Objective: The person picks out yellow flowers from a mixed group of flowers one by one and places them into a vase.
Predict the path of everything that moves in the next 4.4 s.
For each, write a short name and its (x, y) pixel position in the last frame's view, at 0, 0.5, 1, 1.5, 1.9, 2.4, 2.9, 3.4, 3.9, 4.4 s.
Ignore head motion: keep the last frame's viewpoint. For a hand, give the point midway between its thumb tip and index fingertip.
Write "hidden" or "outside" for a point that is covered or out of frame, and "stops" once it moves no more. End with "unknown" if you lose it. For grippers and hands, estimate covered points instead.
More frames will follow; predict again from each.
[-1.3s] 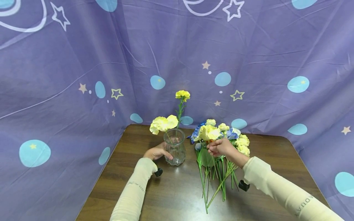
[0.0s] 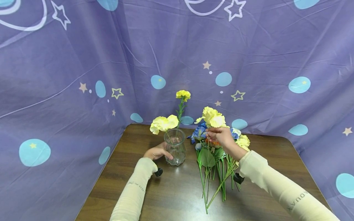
large ruffled pale yellow flower: (212, 118) (212, 113) (209, 106) (203, 102) (199, 100) (196, 99) (194, 100) (193, 103) (192, 107) (189, 111)
right hand: (204, 131) (203, 126) (199, 120) (192, 115) (189, 113) (186, 111) (184, 112) (183, 115) (182, 118) (181, 123)

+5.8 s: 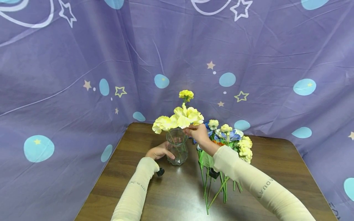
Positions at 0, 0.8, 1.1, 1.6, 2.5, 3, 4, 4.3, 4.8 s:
large ruffled pale yellow flower: (188, 117) (188, 117) (187, 117) (188, 118) (185, 121) (183, 125) (181, 129) (180, 132) (180, 132)
right hand: (182, 129) (181, 129) (180, 127) (178, 130) (184, 135) (186, 136) (187, 130) (190, 127) (192, 124)

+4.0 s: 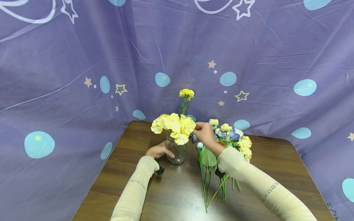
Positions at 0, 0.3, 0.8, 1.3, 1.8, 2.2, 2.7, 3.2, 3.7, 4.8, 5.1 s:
right hand: (187, 129) (190, 126) (192, 123) (199, 121) (208, 122) (213, 122) (220, 125) (226, 134) (229, 145) (229, 167) (227, 168)

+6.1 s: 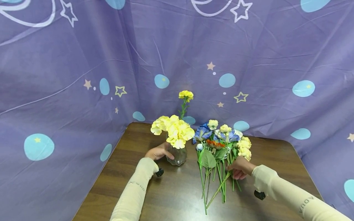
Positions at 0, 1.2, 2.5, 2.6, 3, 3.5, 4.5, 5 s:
right hand: (225, 171) (223, 173) (226, 168) (226, 168) (227, 167) (226, 163) (231, 160) (233, 164)

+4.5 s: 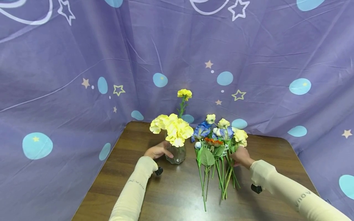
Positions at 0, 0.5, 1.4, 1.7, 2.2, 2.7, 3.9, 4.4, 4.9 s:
branched stem of small yellow roses: (235, 141) (237, 139) (240, 132) (242, 129) (242, 124) (238, 120) (236, 108) (237, 108) (236, 105)
right hand: (229, 158) (232, 161) (238, 152) (238, 151) (237, 141) (238, 138) (234, 127) (234, 127) (237, 125)

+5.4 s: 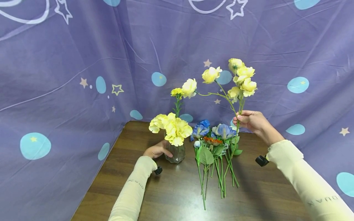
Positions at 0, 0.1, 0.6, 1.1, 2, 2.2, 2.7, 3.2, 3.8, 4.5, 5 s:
branched stem of small yellow roses: (232, 95) (229, 93) (221, 85) (217, 76) (207, 72) (206, 72) (203, 74) (204, 72) (200, 75) (199, 82) (201, 82)
right hand: (232, 116) (230, 114) (222, 107) (215, 99) (203, 96) (201, 96) (198, 97) (198, 95) (195, 98) (194, 104) (194, 106)

